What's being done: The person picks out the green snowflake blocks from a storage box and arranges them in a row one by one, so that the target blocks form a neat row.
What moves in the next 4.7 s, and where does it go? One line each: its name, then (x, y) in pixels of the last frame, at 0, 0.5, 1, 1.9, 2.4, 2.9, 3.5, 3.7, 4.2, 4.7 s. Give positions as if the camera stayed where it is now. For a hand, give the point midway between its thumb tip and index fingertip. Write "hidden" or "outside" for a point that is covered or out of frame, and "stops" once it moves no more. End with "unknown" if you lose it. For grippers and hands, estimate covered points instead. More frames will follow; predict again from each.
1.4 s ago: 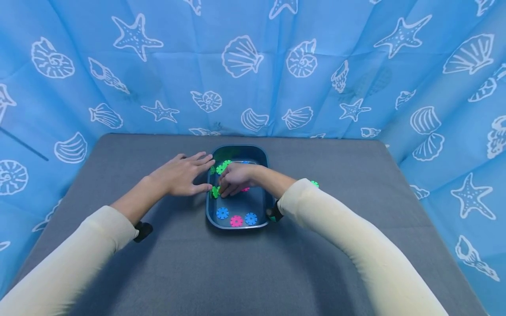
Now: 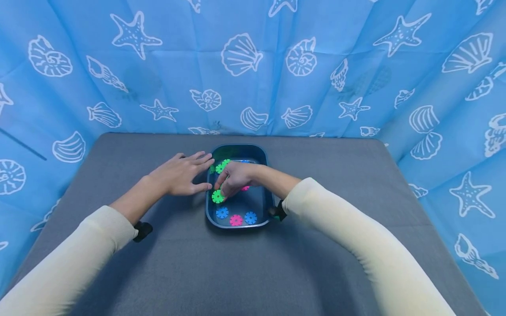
green snowflake block: (218, 197) (242, 201) (285, 181) (326, 185) stops
right hand: (223, 192) (246, 193) (292, 175) (335, 181) (334, 181) (331, 176) (299, 145) (281, 142) (246, 154) (233, 174)

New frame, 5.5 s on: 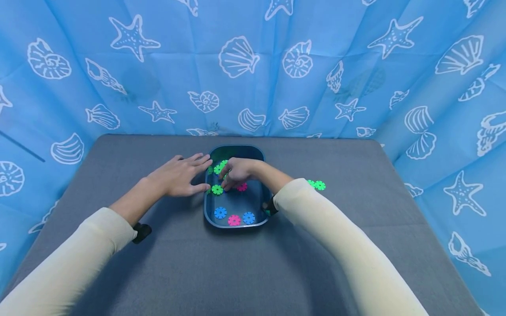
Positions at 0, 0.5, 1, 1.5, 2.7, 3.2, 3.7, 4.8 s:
green snowflake block: (217, 190) (216, 204) (219, 209) (218, 212) (215, 221) (220, 221) (224, 222) (257, 189)
right hand: (226, 180) (222, 188) (224, 198) (222, 200) (222, 221) (220, 218) (221, 211) (261, 181)

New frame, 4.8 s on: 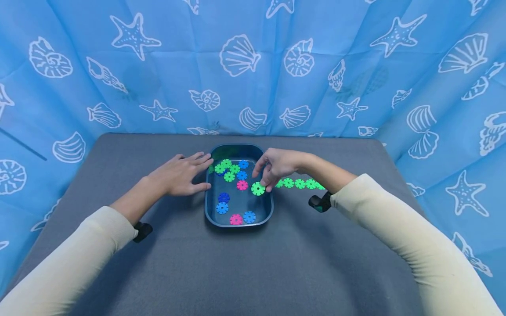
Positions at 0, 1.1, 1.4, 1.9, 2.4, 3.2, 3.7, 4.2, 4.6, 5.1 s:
green snowflake block: (258, 189) (327, 182) (334, 185) stops
green snowflake block: (229, 176) (229, 176) (229, 176) (229, 176) (229, 176) (229, 176) (229, 176) (229, 176) (227, 178) (218, 178)
right hand: (262, 180) (335, 178) (342, 181) (342, 182) (341, 182) (289, 147) (252, 156) (237, 167) (231, 171) (225, 174)

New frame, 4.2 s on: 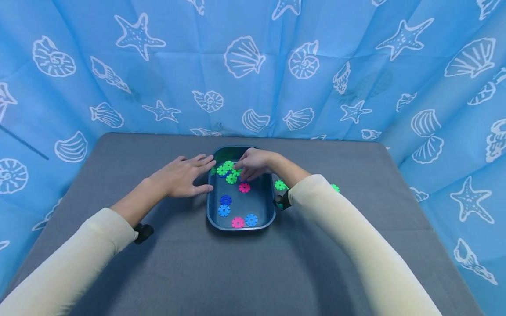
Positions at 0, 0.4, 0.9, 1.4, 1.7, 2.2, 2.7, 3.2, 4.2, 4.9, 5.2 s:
green snowflake block: (231, 178) (229, 180) (221, 180) (217, 179) (216, 181) (218, 182) (223, 180) (264, 182) (341, 183) (345, 186) (344, 188)
right hand: (239, 169) (234, 172) (228, 176) (222, 178) (219, 180) (222, 180) (231, 178) (270, 179) (350, 182) (354, 187) (355, 188)

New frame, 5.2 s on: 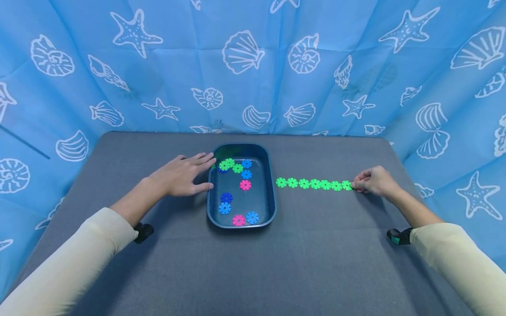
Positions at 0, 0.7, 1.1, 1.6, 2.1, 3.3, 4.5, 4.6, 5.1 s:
green snowflake block: (225, 165) (225, 165) (225, 165) (225, 165) (225, 165) (217, 165) (220, 165) (220, 163) (235, 158)
right hand: (358, 185) (337, 154) (296, 135) (247, 145) (237, 156) (227, 165) (226, 162) (228, 161) (244, 154)

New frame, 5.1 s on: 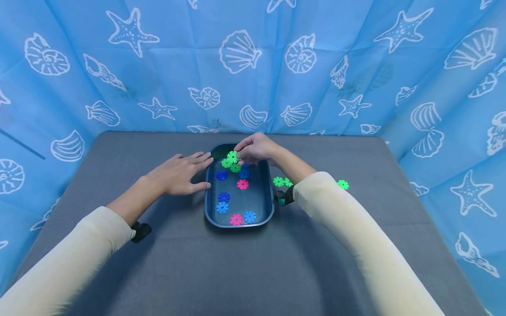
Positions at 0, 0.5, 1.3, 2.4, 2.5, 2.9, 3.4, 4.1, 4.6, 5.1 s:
green snowflake block: (232, 157) (280, 154) (348, 179) (355, 184) stops
right hand: (241, 153) (289, 151) (356, 176) (364, 177) (365, 176) (358, 168) (310, 146) (245, 149) (233, 156) (229, 158)

